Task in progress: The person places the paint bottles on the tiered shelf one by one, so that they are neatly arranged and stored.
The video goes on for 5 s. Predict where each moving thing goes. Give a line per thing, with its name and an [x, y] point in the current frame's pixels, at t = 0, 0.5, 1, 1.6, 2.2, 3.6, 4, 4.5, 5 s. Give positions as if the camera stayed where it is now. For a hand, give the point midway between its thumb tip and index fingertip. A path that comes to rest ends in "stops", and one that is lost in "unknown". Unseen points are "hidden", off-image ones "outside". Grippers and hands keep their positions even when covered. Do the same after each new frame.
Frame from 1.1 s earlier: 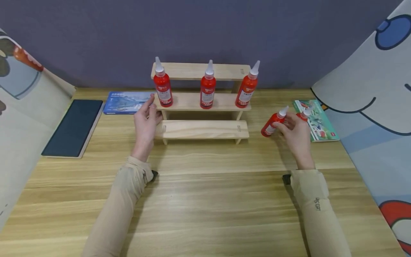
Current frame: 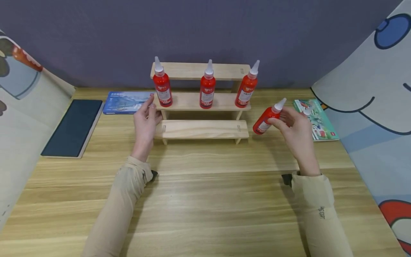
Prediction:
red paint bottle with white nozzle: [267, 119] [256, 118] [249, 118] [245, 120] stops
right hand: [273, 114] [262, 111] [253, 112] [250, 113] [250, 113] [285, 107] [300, 107] [315, 109] [316, 115]

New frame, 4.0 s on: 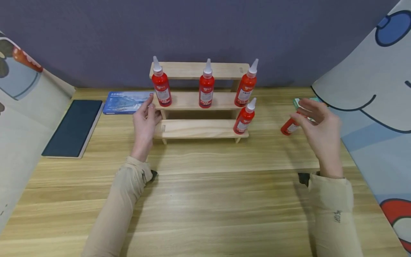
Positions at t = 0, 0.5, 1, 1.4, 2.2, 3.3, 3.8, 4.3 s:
right hand: [299, 106] [315, 108] [316, 113] [313, 115] [307, 114] stops

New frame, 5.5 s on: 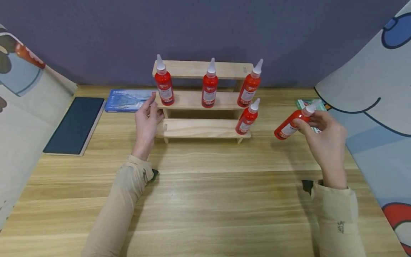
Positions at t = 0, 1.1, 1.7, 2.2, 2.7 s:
red paint bottle with white nozzle: [292, 124] [266, 128] [244, 126] [230, 125] [219, 123]
right hand: [304, 117] [273, 122] [249, 122] [234, 119] [221, 116]

